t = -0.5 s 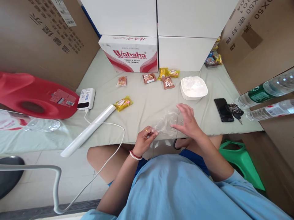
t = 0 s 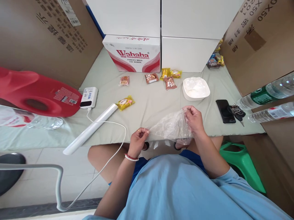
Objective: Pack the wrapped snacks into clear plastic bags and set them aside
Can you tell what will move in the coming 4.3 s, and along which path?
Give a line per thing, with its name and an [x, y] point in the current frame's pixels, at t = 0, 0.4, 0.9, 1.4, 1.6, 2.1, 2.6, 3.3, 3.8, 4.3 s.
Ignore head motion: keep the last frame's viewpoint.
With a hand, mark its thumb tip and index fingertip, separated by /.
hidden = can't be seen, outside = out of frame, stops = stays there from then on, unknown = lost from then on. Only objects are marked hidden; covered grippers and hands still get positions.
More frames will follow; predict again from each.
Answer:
clear plastic bag: [172, 127] [171, 126] [173, 129] [160, 128] [160, 128] [163, 120] [160, 118] [157, 124] stops
brown snack packet: [152, 78] [152, 78] [152, 78] [152, 78] [152, 78] [152, 78] [152, 78] [149, 78] [158, 117] [152, 113]
left hand: [149, 131]/[147, 133] [153, 128]/[144, 120] [162, 119]/[160, 120] unknown
right hand: [184, 108]/[184, 110] [187, 111]/[189, 113] [185, 115]/[186, 117] [179, 122]/[179, 117] [173, 122]/[170, 117] [179, 103]/[178, 99] [181, 112]/[181, 106] [152, 82]/[151, 82] [156, 112]/[154, 106] [157, 117]/[149, 112]

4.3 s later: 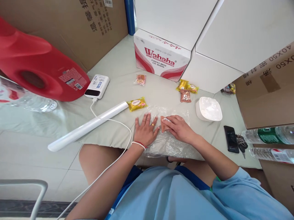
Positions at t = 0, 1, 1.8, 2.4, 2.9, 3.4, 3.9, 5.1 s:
clear plastic bag: [166, 137] [166, 137] [166, 137] [166, 137] [166, 137] [168, 132] [168, 123] [171, 123]
brown snack packet: [165, 124] [166, 130] [166, 130] [166, 130] [166, 130] hidden hidden hidden
pink snack packet: [140, 79] [157, 96] [169, 123] [166, 124] [165, 126] [171, 128] stops
left hand: [159, 127]/[157, 117] [158, 127]/[155, 117] [158, 127]/[155, 116] [157, 127]/[156, 116] [154, 125]/[153, 115] [152, 160]/[155, 145] [150, 124]/[149, 125] [167, 117]/[168, 119]
right hand: [169, 130]/[162, 122] [158, 105]/[156, 99] [172, 115]/[170, 116] [168, 128]/[164, 120] [167, 132]/[164, 122] [183, 159]/[181, 140] [188, 125]/[185, 125] [169, 111]/[170, 111]

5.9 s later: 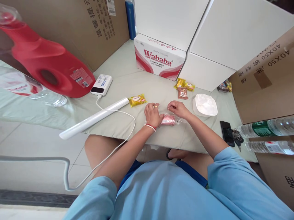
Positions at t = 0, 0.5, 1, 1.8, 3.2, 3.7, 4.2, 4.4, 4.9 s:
clear plastic bag: [169, 118] [163, 122] [162, 123] [159, 122] [172, 120] [171, 119] [161, 119] [160, 119] [174, 123]
pink snack packet: [168, 120] [165, 124] [163, 123] [160, 122] [170, 120] [170, 120] [162, 119] [161, 119] [174, 121]
left hand: [163, 114]/[159, 105] [161, 118]/[163, 109] [151, 123]/[155, 125] [148, 123]/[151, 122] [166, 126]/[168, 117] [164, 128]/[169, 119] [161, 126]/[163, 117] [159, 117]/[156, 116] [172, 127]/[173, 124]
right hand: [168, 108]/[167, 109] [169, 123]/[164, 124] [167, 128]/[163, 123] [165, 125]/[159, 124] [181, 119]/[182, 118] [180, 115]/[182, 116] [166, 116]/[165, 118] [165, 117]/[165, 119] [180, 119]/[174, 124]

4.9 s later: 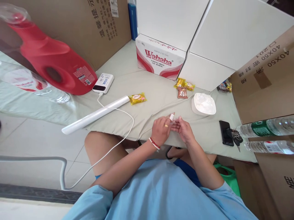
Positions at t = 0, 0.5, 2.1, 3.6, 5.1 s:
clear plastic bag: [173, 120] [189, 124] [227, 87] [232, 93] [232, 93]
left hand: [170, 125]/[171, 122] [171, 143]/[177, 142] [152, 129]/[157, 125] [177, 134]/[174, 135] [178, 137]/[174, 136]
right hand: [178, 117]/[173, 122] [194, 125]/[192, 123] [226, 90]/[223, 92] [178, 132]/[178, 133] [181, 135]/[181, 136]

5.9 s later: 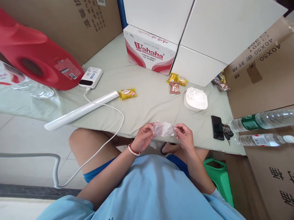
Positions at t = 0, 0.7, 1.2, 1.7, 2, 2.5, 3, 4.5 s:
clear plastic bag: [163, 130] [162, 132] [164, 130] [164, 129] [164, 130] [160, 136] [155, 130] [150, 128]
left hand: [155, 132]/[151, 131] [155, 126]/[152, 129] [154, 123]/[150, 126] [162, 134]/[156, 123] [152, 122]/[151, 125] [149, 119]/[147, 123] [135, 114]/[133, 117] [141, 109]/[138, 116]
right hand: [175, 127]/[176, 126] [178, 132]/[177, 132] [184, 127]/[180, 125] [169, 135]/[170, 129] [175, 131]/[177, 133] [175, 130]/[174, 127] [176, 129]/[177, 130] [156, 134]/[157, 128]

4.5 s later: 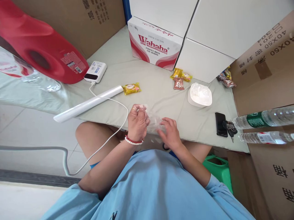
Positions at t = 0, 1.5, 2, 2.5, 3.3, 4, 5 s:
clear plastic bag: [154, 122] [159, 117] [161, 112] [167, 110] [158, 110] [161, 113] [160, 114]
left hand: [147, 103]/[143, 110] [145, 106]/[144, 108] [144, 111]/[143, 107] [156, 121]/[160, 122] [147, 116]/[143, 107] [145, 102]/[137, 105] [137, 110]/[135, 107]
right hand: [160, 128]/[161, 123] [180, 113]/[182, 114] [179, 104]/[183, 106] [179, 100]/[182, 100] [168, 120]/[166, 114] [174, 124]/[170, 124] [155, 108]/[155, 101]

